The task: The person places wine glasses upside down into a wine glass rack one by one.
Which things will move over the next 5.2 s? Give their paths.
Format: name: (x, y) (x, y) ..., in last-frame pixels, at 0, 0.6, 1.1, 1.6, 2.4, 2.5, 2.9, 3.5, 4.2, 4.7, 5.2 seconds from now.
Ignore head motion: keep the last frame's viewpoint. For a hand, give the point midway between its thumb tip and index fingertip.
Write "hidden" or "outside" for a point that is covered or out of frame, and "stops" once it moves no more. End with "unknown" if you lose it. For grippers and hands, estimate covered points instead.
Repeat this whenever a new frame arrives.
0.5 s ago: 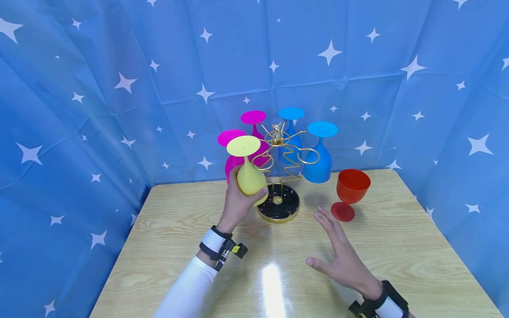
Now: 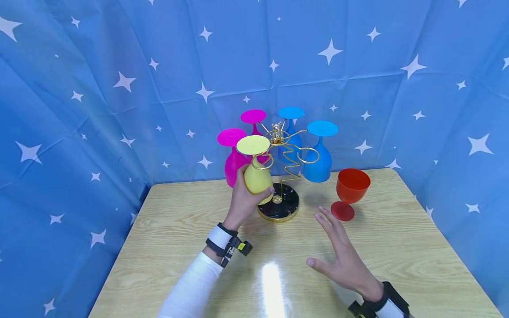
yellow plastic wine glass: (257, 171) (264, 176) (271, 184) (267, 186) stops
left hand: (260, 176) (267, 179) (273, 187) (272, 189) (274, 229) (278, 236) (290, 247) (309, 258) (314, 256) (312, 257) (303, 248)
right hand: (308, 234) (306, 229) (305, 230) (304, 232) (309, 230) (311, 229) (325, 221) (351, 195) (355, 178) (347, 180) (348, 184)

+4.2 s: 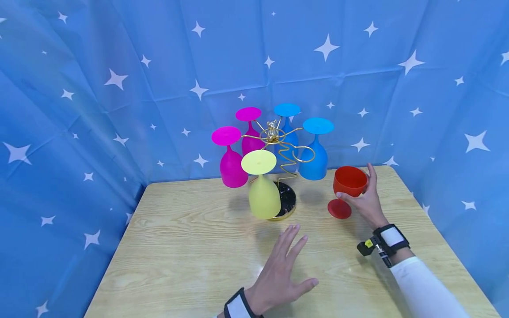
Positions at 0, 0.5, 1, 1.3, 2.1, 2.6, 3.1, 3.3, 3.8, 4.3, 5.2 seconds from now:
red plastic wine glass: (348, 189) (346, 189) (348, 193) (346, 197) (314, 219) (297, 232) (284, 240) (280, 241) (276, 243) (264, 239) (259, 240)
left hand: (310, 256) (308, 257) (299, 248) (290, 235) (285, 229) (286, 229) (286, 232) (284, 233) (280, 233) (271, 231) (270, 236)
right hand: (352, 176) (344, 179) (344, 182) (340, 187) (310, 206) (292, 220) (280, 229) (278, 231) (274, 232) (277, 231) (279, 232)

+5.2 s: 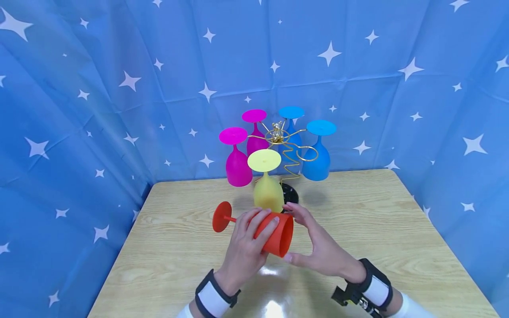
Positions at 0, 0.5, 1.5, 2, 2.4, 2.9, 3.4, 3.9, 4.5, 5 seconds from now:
red plastic wine glass: (265, 231) (266, 233) (274, 240) (277, 241) (280, 238) (290, 227) (295, 221) (291, 222) (294, 223) (297, 204)
left hand: (274, 231) (280, 242) (284, 256) (283, 263) (284, 262) (281, 250) (278, 230) (288, 231) (293, 233) (277, 226)
right hand: (283, 226) (282, 227) (276, 234) (274, 236) (277, 233) (287, 225) (290, 221) (286, 224) (287, 226) (288, 207)

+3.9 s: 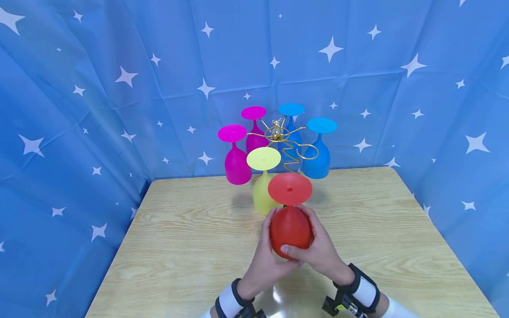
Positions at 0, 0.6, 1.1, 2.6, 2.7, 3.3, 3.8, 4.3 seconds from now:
red plastic wine glass: (290, 222) (294, 222) (296, 203) (299, 170) (300, 171) (311, 172) (315, 176) (314, 179)
left hand: (288, 230) (293, 233) (276, 225) (266, 237) stops
right hand: (285, 223) (287, 225) (288, 206) (294, 174) (295, 174) (306, 175) (309, 178) (308, 182)

